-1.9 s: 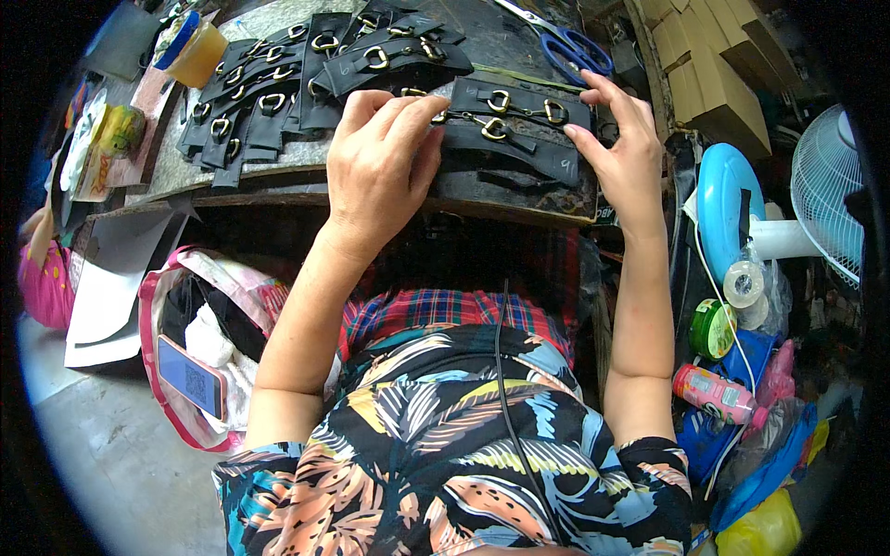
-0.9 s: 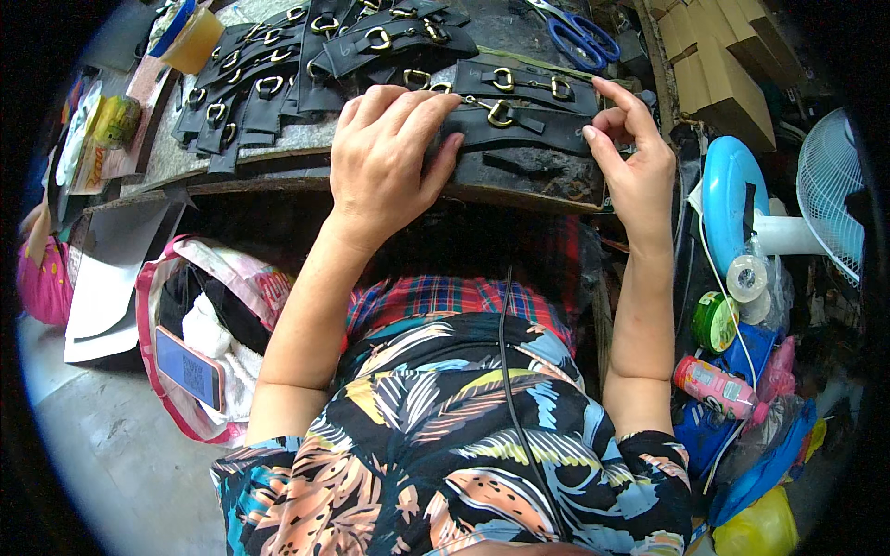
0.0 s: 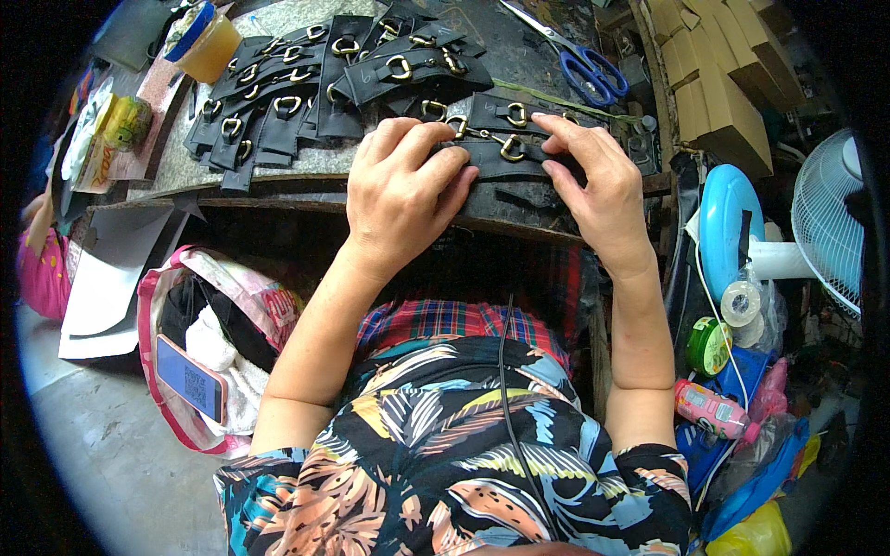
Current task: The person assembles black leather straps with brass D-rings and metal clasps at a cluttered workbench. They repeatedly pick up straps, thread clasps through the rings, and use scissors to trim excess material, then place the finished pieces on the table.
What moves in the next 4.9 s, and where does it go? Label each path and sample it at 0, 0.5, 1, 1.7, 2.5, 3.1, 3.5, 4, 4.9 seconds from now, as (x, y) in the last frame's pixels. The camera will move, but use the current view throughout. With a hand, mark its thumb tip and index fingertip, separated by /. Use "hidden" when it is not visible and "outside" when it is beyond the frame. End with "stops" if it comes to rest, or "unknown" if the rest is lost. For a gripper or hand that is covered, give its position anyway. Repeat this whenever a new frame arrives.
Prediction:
wide black leather strap: (512, 157) (520, 162) (533, 162) stops
brass double D-ring clasp: (484, 135) (510, 144) (525, 150) stops
thin black leather strip: (526, 203) (526, 203) (526, 203) (526, 203) (526, 203) (526, 203) (526, 203) (526, 203) (555, 263)
left hand: (468, 169)/(459, 155) (462, 170)/(459, 154) (473, 140)/(484, 119) (471, 145)/(496, 120) (488, 157)/(498, 130) (487, 157)/(492, 136) (486, 157)/(490, 137) (473, 144)/(495, 123) (487, 252)/(520, 230)
right hand: (548, 164)/(538, 116) (581, 164)/(572, 110) (594, 135)/(592, 94) (601, 131)/(600, 99) (586, 177)/(586, 131) (591, 172)/(588, 127) (591, 173)/(594, 134) (594, 187)/(595, 159) (578, 237)/(579, 210)

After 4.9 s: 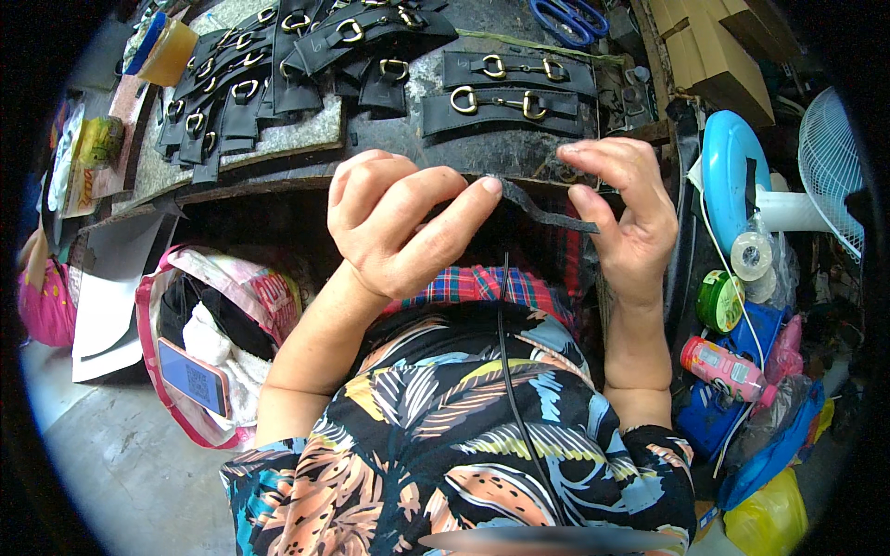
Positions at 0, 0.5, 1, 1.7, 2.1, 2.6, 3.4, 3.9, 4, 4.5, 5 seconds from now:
thin black leather strip: (541, 214) (542, 194) (535, 113) (520, 22) (484, 14) (498, 17) (486, 19) stops
left hand: (466, 209)/(496, 180) (486, 213)/(507, 192) (437, 126)/(459, 103) (456, 141)/(474, 110) (459, 145)/(472, 112) (457, 142)/(473, 111) (456, 130)/(468, 103) (447, 81)/(464, 44) (460, 91)/(483, 58) (464, 97)/(485, 55) (470, 124)/(479, 83)
right hand: (566, 185)/(564, 154) (586, 199)/(577, 162) (804, 282)/(810, 267) (558, 47)/(554, 38) (513, 16)/outside (536, 11)/outside (567, 56)/(560, 43) (523, 61)/(510, 47) (532, 57)/(517, 42) (600, 85)/(592, 69) (575, 120)/(573, 87)

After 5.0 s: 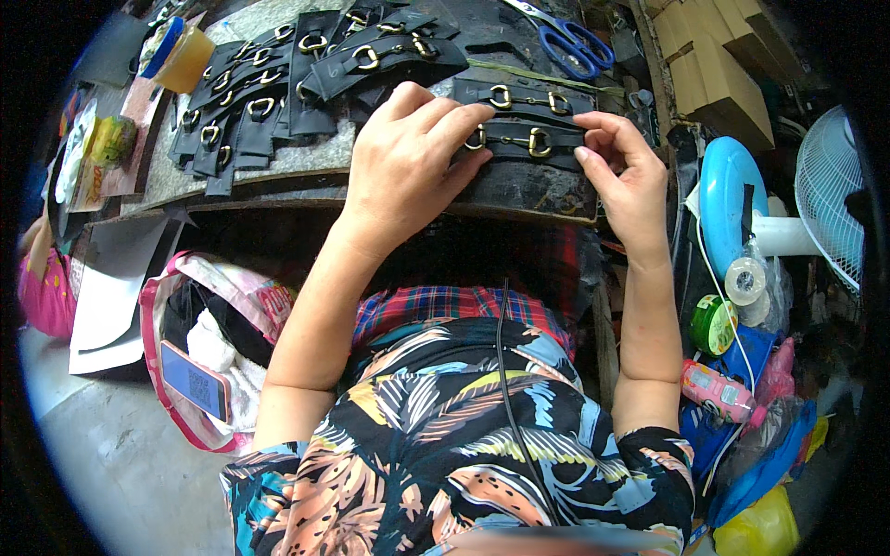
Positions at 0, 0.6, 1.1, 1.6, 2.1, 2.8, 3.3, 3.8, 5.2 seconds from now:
thin black leather strip: hidden hidden (150, 122) (166, 100) (177, 106) (461, 94) (533, 164) (525, 170) (534, 176)
left hand: (476, 153)/(487, 116) (459, 154)/(465, 119) (417, 157)/(413, 139) (175, 113)/(166, 119) (162, 77)/(153, 81) (450, 126)/(450, 118) (477, 173)/(497, 145) (482, 176)/(480, 169) (487, 170)/(486, 125)

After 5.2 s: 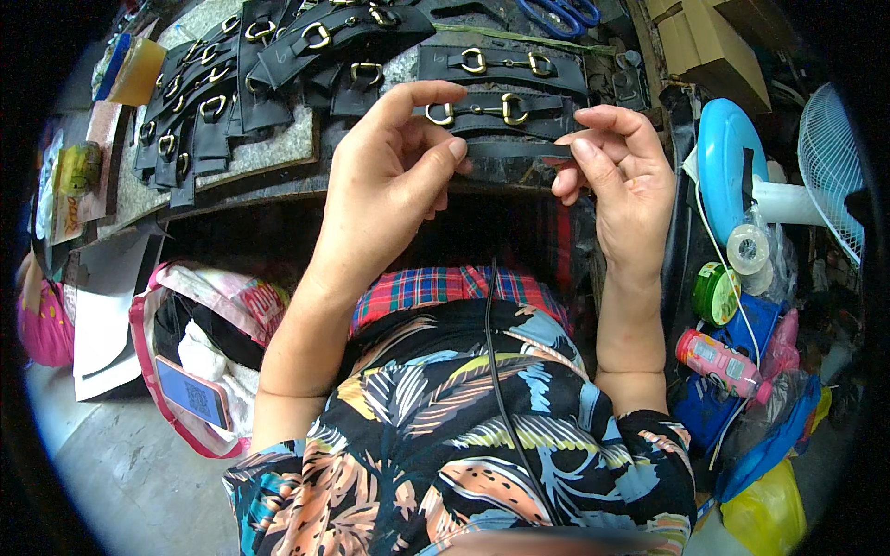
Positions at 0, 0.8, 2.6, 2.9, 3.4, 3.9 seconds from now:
thin black leather strip: (516, 149) (501, 171) (513, 163) (528, 198) (543, 126) (547, 130)
left hand: (463, 144)/(459, 94) (470, 187)/(491, 136) (481, 171)/(472, 156) (500, 203)/(487, 198) (437, 134)/(420, 106) (441, 133)/(425, 108)
right hand: (577, 141)/(575, 112) (525, 183)/(522, 153) (562, 145)/(536, 128) (523, 200)/(509, 186) (559, 146)/(562, 125) (551, 143)/(559, 125)

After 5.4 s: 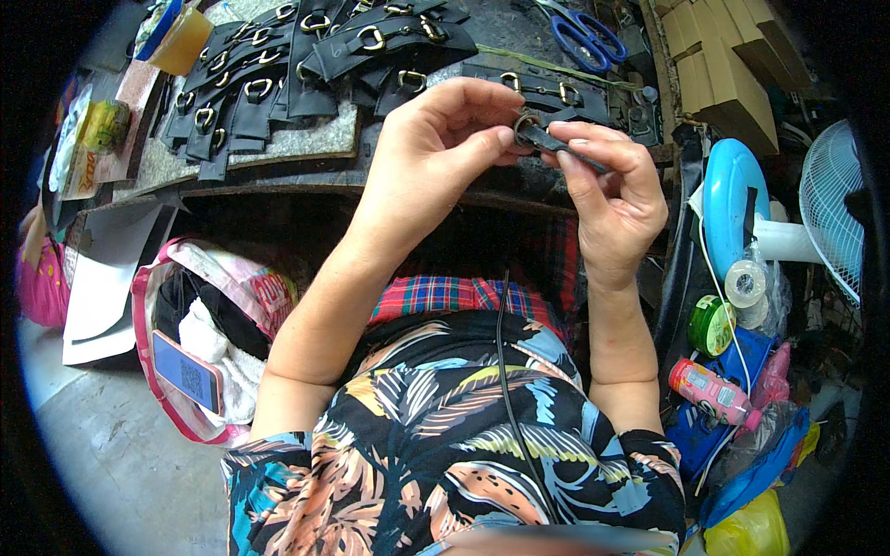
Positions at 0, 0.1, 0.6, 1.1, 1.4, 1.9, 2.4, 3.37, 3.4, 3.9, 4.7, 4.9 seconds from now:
brass double D-ring clasp: (527, 129) (527, 127) (529, 141) (531, 135) (528, 140) (527, 130) (522, 144) (516, 161) (514, 160) (518, 155) (510, 120) (510, 122)
thin black leather strip: (559, 146) (552, 148) (536, 143) (532, 137) (528, 136) (526, 131) (525, 126) (490, 126) (489, 127) (506, 135) (493, 116) (489, 118)
left hand: (513, 137)/(515, 102) (510, 131)/(510, 94) (516, 129)/(510, 91) (518, 138)/(519, 98) (512, 134)/(516, 95) (515, 132)/(517, 99) (489, 103)/(485, 77) (460, 112)/(455, 71) (459, 114)/(459, 72) (497, 132)/(500, 137) (484, 113)/(485, 124) (493, 124)/(492, 126)
right hand: (556, 157)/(566, 143) (553, 158)/(560, 144) (537, 151)/(543, 155) (532, 146)/(543, 151) (533, 141)/(541, 145) (528, 138)/(541, 143) (547, 138)/(569, 83) (520, 139)/(517, 140) (519, 135)/(516, 137) (510, 129)/(516, 135) (509, 139)/(516, 123) (518, 127)/(517, 122)

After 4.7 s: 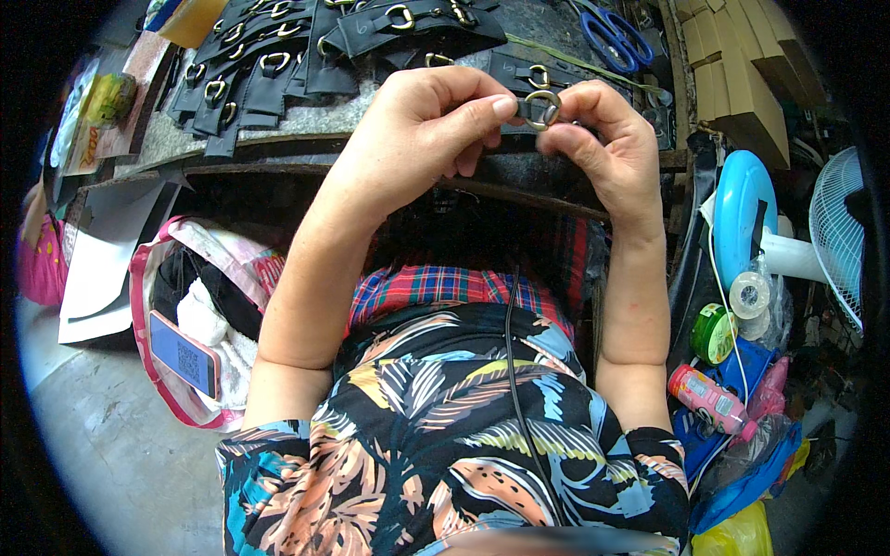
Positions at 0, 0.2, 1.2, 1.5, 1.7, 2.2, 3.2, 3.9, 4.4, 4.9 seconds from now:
brass double D-ring clasp: (542, 113) (541, 115) (543, 133) (528, 124) (528, 125) (535, 128) (536, 128) (541, 137) stops
thin black leather strip: (521, 107) (517, 109) (497, 120) (488, 112) (488, 116) (485, 119) (481, 118) (488, 124) stops
left hand: (514, 103)/(512, 115) (522, 115)/(519, 117) (495, 108)/(484, 100) (491, 111)/(482, 102) (488, 122)/(482, 109) (482, 129)/(477, 116) (469, 129)/(473, 110) (474, 132)/(477, 115) stops
right hand: (537, 133)/(543, 116) (546, 121)/(544, 116) (556, 134)/(568, 109) (594, 132)/(593, 119) (593, 132)/(594, 115) (590, 151)/(600, 143) (597, 157)/(605, 145) (593, 154)/(613, 138) (590, 154)/(600, 141) (602, 146)/(598, 133)

